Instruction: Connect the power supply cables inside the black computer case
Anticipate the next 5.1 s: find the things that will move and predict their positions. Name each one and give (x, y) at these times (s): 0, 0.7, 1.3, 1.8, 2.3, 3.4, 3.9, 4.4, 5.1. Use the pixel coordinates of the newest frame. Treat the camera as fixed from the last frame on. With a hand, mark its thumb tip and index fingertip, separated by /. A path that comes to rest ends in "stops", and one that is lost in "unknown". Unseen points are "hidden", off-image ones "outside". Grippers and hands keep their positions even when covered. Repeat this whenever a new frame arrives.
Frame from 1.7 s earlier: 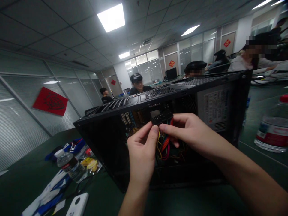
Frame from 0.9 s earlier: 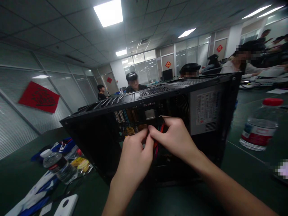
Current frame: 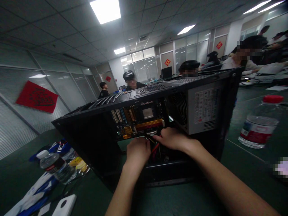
black power connector with multicolored wires: (153, 142) (153, 141) (152, 139) (153, 139) (152, 136) (154, 137) (156, 139) (156, 138) (153, 140)
left hand: (148, 141)/(147, 145) (147, 140)/(145, 143) (147, 139)/(146, 142) (154, 143)/(150, 143) (150, 143)/(152, 140) (153, 143)/(153, 145) (152, 142)/(151, 145) (152, 142)/(150, 145) (147, 137)/(146, 139)
right hand: (154, 136)/(160, 139) (153, 136)/(159, 139) (152, 134)/(156, 138) (154, 135)/(157, 141) (150, 126)/(155, 135) unknown

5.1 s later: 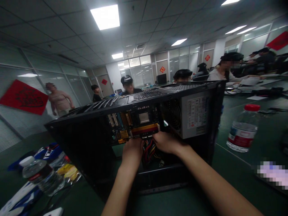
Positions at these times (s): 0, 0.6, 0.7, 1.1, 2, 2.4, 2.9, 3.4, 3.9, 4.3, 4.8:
black power connector with multicolored wires: (148, 145) (150, 144) (150, 145) (147, 140) (149, 147) (152, 150) (148, 139) (142, 143) (140, 139) (139, 139) (139, 130)
left hand: (142, 142)/(142, 144) (142, 140)/(142, 143) (142, 139)/(141, 142) (146, 141)/(143, 145) (149, 156)/(150, 158) (152, 160)/(155, 160) (141, 132)/(144, 141) (134, 134)/(135, 139) (144, 145)/(136, 121) (142, 149)/(138, 125) (155, 154)/(148, 128)
right hand: (155, 141)/(152, 142) (156, 141)/(152, 142) (156, 141)/(153, 142) (150, 132)/(152, 137) (153, 155)/(154, 159) (158, 159)/(159, 162) (148, 125)/(151, 139) (133, 151)/(138, 154) (138, 159)/(144, 157) (138, 138)/(139, 133) (137, 128)/(145, 130)

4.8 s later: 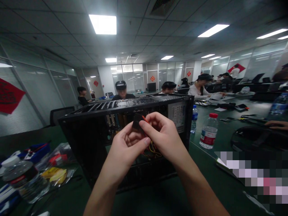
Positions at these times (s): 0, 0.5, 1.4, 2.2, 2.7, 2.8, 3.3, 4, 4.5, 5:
left hand: (152, 140)/(146, 125) (144, 134)/(143, 121) (141, 132)/(141, 123) (135, 129)/(137, 121) (134, 126)/(137, 123) (133, 126)/(136, 122) (134, 124)/(139, 126) (133, 126)/(139, 125) (138, 127)/(141, 124) (137, 127)/(141, 124)
right hand: (140, 122)/(144, 125) (145, 120)/(144, 105) (138, 122)/(133, 109) (141, 121)/(137, 107) (141, 120)/(138, 106) (140, 120)/(138, 106) (142, 120)/(140, 106) (145, 122)/(143, 107) (147, 122)/(144, 109) (144, 126)/(144, 110)

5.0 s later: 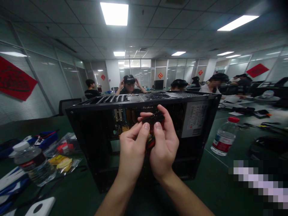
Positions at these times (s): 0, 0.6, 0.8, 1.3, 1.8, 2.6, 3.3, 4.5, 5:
black power connector with multicolored wires: (152, 124) (149, 121) (135, 125) (148, 135) (150, 144) (148, 142) stops
left hand: (150, 125)/(154, 121) (145, 123)/(148, 120) (132, 120)/(133, 121) (147, 126)/(150, 131) (149, 139)/(149, 146) (144, 138)/(141, 144) (142, 140)/(138, 142) (143, 142)/(143, 147) (142, 141)/(143, 144)
right hand: (160, 124)/(160, 105) (147, 126)/(152, 107) (134, 132)/(138, 108) (147, 126)/(146, 123) (154, 132)/(155, 130) (150, 133)/(152, 132) (149, 138)/(150, 138) (149, 138)/(148, 140) (148, 139)/(146, 139)

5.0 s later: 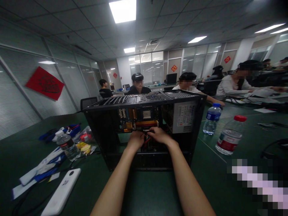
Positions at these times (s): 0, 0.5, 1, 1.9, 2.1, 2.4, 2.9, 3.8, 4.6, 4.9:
right hand: (148, 133)/(147, 133) (146, 132)/(147, 130) (148, 132)/(147, 135) (148, 131)/(147, 133) (148, 131)/(147, 133) (148, 130)/(147, 134) (148, 130)/(147, 133) (149, 130)/(147, 133) (166, 147)/(175, 130) unknown

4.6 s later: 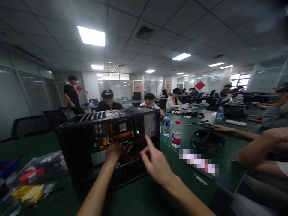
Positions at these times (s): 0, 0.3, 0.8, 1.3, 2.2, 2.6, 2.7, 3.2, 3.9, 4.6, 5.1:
black power connector with multicolored wires: (126, 148) (126, 149) (123, 149) (124, 149) (125, 148) (125, 148) (125, 148) (128, 152) (125, 146) (122, 138) (122, 135)
left hand: (121, 144)/(121, 149) (121, 144)/(121, 149) (121, 145)/(120, 149) (122, 145)/(121, 149) (123, 148)/(123, 152) (124, 152)/(124, 156) (124, 152)/(124, 156) (126, 150)/(126, 154) (121, 140)/(122, 140) (116, 138)/(115, 135) (120, 134)/(116, 129)
right hand: (144, 150)/(147, 135) (240, 107)/(251, 94) (129, 148)/(126, 149) (126, 148)/(127, 151) (126, 148)/(128, 151) (126, 150)/(128, 154) (126, 150)/(128, 154) (127, 162)/(129, 165) (122, 144)/(128, 151) (125, 127)/(122, 136) (123, 131)/(124, 143)

